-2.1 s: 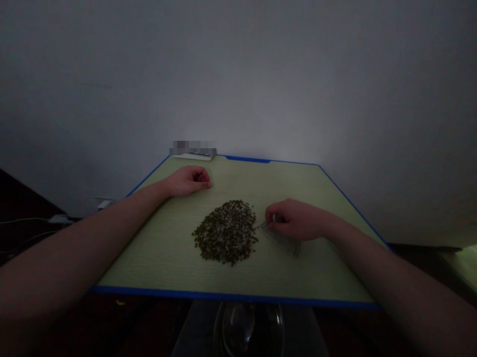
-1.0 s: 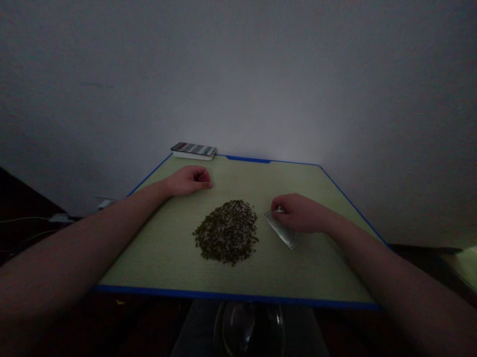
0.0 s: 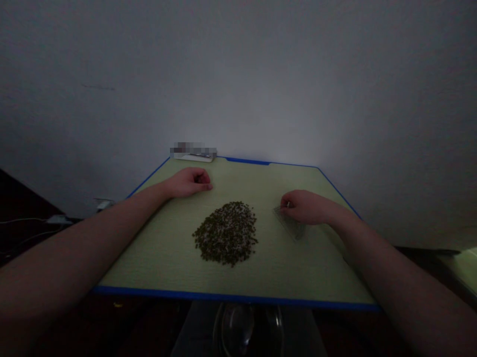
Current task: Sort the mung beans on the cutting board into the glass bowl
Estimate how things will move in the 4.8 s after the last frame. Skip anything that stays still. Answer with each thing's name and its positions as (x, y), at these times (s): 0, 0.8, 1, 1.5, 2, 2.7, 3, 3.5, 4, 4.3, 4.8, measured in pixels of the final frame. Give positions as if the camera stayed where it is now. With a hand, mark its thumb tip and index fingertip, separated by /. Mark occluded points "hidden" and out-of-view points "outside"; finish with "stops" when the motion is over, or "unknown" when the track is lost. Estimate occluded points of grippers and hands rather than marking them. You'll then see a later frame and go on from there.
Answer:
clear plastic protractor: (289, 219) (306, 213) (286, 214) (264, 210) (276, 221) (284, 224) (285, 229) (283, 227) stops
right hand: (285, 210)/(284, 212) (299, 202)/(300, 206) (281, 204)/(280, 205) (262, 202)/(254, 200) (270, 216)/(263, 218) (278, 218)/(274, 220) (278, 222)/(276, 226) (276, 218)/(272, 220) (274, 220)/(270, 222) (274, 222)/(269, 224) (274, 217)/(271, 220)

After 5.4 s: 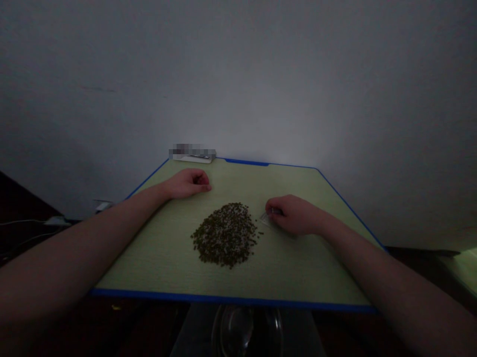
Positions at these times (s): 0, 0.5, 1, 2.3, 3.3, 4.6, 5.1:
clear plastic protractor: (277, 224) (287, 218) (304, 217) (266, 218) (277, 225) (283, 233) (280, 225)
right hand: (273, 216)/(270, 218) (280, 208)/(275, 204) (301, 205)/(295, 204) (271, 210)/(255, 209) (280, 220)/(262, 219) (282, 228)/(268, 225) (281, 220)/(267, 216)

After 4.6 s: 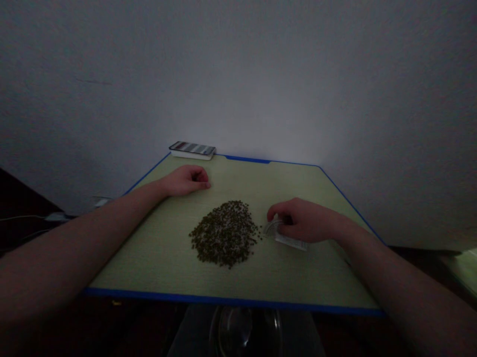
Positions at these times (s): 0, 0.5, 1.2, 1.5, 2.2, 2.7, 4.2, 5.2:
clear plastic protractor: (284, 233) (281, 224) (274, 223) (277, 226) (280, 230) (276, 226) (289, 219) (301, 215)
right hand: (284, 228)/(269, 224) (282, 219)/(268, 215) (278, 218)/(262, 214) (279, 221)/(264, 219) (280, 225)/(265, 220) (279, 223)/(266, 218) (290, 213)/(281, 208) (300, 206)/(293, 201)

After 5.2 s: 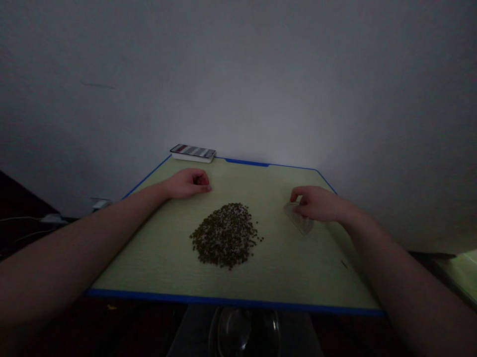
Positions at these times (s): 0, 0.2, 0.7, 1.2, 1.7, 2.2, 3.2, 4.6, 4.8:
clear plastic protractor: (300, 217) (279, 214) (267, 222) (267, 230) (280, 249) (273, 235) (266, 244) (272, 253) (265, 254)
small bunch of green mung beans: hidden hidden (259, 236) (260, 242) (272, 262) (274, 274) stops
right hand: (298, 209)/(291, 204) (278, 210)/(267, 205) (268, 219)/(255, 215) (271, 226)/(254, 225) (282, 243)/(267, 244) (273, 230)/(260, 228) (268, 238)/(252, 236) (272, 248)/(256, 246) (268, 248)/(250, 247)

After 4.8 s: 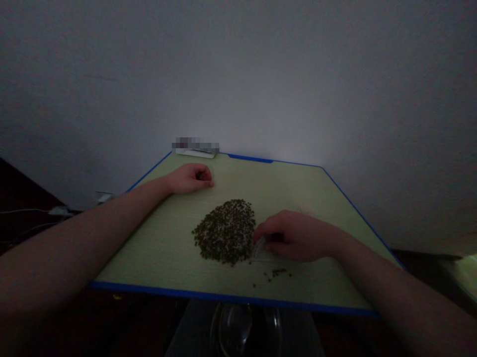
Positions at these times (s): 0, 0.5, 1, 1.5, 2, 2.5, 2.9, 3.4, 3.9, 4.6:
clear plastic protractor: (268, 252) (265, 260) (270, 267) (256, 265) (254, 281) (270, 280) (276, 279) (283, 271) (271, 273) (282, 258)
small bunch of green mung beans: (277, 273) (277, 273) (277, 276) (279, 276) (279, 279) (279, 281) (278, 283) (284, 286) (286, 295) (285, 296)
right hand: (271, 246)/(253, 244) (269, 254)/(251, 256) (273, 260)/(253, 263) (265, 255)/(245, 264) (259, 292)/(255, 312) (274, 279)/(273, 297) (280, 270)/(272, 284) (283, 264)/(270, 262) (270, 267)/(260, 261) (280, 252)/(271, 246)

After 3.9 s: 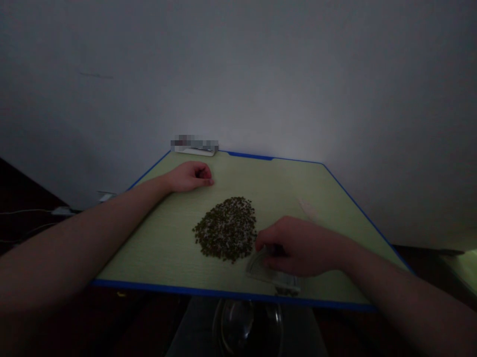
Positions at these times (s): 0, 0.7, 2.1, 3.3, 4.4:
clear plastic protractor: (271, 271) (282, 256) (284, 238) (302, 223) (310, 215)
right hand: (271, 264)/(261, 259) (280, 249)/(272, 244) (283, 233)/(277, 228) (300, 214)/(299, 213) (307, 207)/(308, 206)

